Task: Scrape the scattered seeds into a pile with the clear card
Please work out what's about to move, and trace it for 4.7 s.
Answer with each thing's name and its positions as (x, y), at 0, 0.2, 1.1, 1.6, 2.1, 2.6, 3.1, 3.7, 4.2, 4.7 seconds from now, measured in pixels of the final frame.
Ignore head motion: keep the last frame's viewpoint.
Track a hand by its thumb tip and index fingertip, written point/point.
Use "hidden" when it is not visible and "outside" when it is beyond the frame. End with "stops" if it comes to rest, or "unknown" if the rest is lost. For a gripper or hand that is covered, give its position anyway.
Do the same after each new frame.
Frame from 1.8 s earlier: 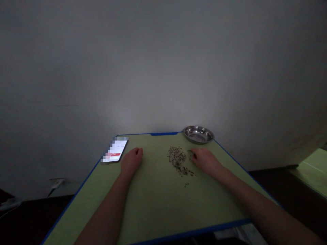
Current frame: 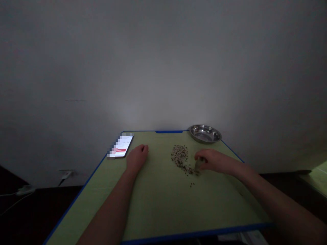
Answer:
clear plastic protractor card: (198, 165) (190, 163) (179, 156) (183, 143) (180, 151) (182, 155) (184, 147) (175, 155) (185, 144) (181, 147)
right hand: (201, 167)/(196, 162) (192, 163)/(190, 160) (179, 154)/(178, 153) (185, 142)/(184, 142) (182, 149)/(181, 150) (182, 150)/(181, 151) (187, 145)/(185, 145) (176, 153)/(173, 152) (188, 144)/(186, 143) (184, 146)/(182, 146)

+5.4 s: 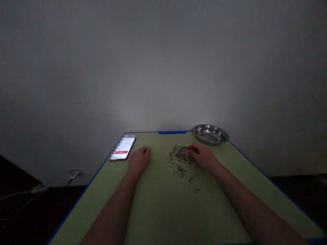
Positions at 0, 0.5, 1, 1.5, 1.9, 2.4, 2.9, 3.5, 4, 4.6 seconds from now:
clear plastic protractor card: (187, 151) (189, 164) (195, 165) (179, 171) (187, 174) (211, 179) (208, 179) (212, 197) (210, 191) (205, 194)
right hand: (188, 151)/(186, 151) (192, 161)/(192, 164) (199, 164)/(199, 166) (181, 164)/(178, 166) (190, 170)/(188, 172) (211, 172)/(211, 175) (210, 177)/(208, 179) (212, 189)/(210, 192) (212, 187)/(210, 189) (206, 186)/(203, 188)

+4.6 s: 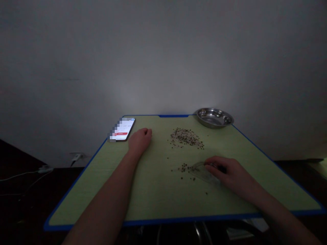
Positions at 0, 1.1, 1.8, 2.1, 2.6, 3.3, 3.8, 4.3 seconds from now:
clear plastic protractor card: (204, 172) (203, 172) (210, 172) (209, 168) (197, 168) (194, 176) (211, 187) (201, 182)
right hand: (206, 166)/(203, 168) (200, 166)/(203, 169) (207, 166)/(211, 170) (206, 163)/(211, 168) (197, 164)/(199, 168) (194, 170)/(193, 174) (213, 182)/(208, 177) (199, 177)/(192, 171)

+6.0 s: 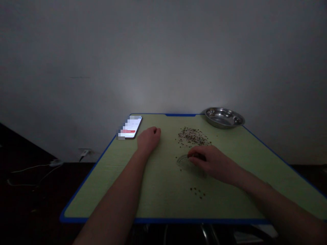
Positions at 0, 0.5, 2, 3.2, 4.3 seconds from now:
clear plastic protractor card: (191, 164) (192, 163) (170, 162) (195, 196) (221, 158)
right hand: (191, 159)/(189, 161) (194, 158)/(191, 160) (169, 155)/(165, 156) (191, 189)/(190, 190) (218, 154)/(219, 157)

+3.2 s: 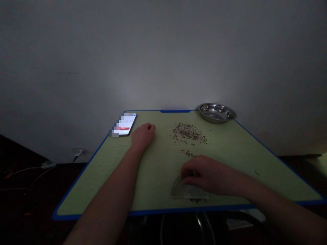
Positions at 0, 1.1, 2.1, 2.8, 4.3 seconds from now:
clear plastic protractor card: (189, 189) (213, 152) (191, 150) (196, 153) (216, 167)
right hand: (185, 182)/(184, 183) (211, 147)/(211, 151) (189, 144)/(189, 146) (194, 148)/(195, 151) (210, 164)/(211, 164)

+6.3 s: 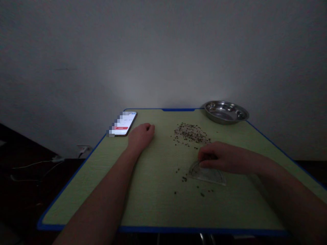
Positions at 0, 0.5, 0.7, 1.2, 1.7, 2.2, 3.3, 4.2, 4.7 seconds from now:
clear plastic protractor card: (207, 174) (212, 169) (213, 164) (216, 167) (217, 165) (211, 163) (208, 166) (205, 168) (205, 168)
right hand: (202, 166)/(203, 168) (203, 160)/(208, 164) (206, 156)/(211, 160) (209, 160)/(215, 164) (209, 157)/(215, 162) (205, 154)/(210, 159) (202, 159)/(206, 163) (199, 159)/(204, 165) (198, 160)/(201, 165)

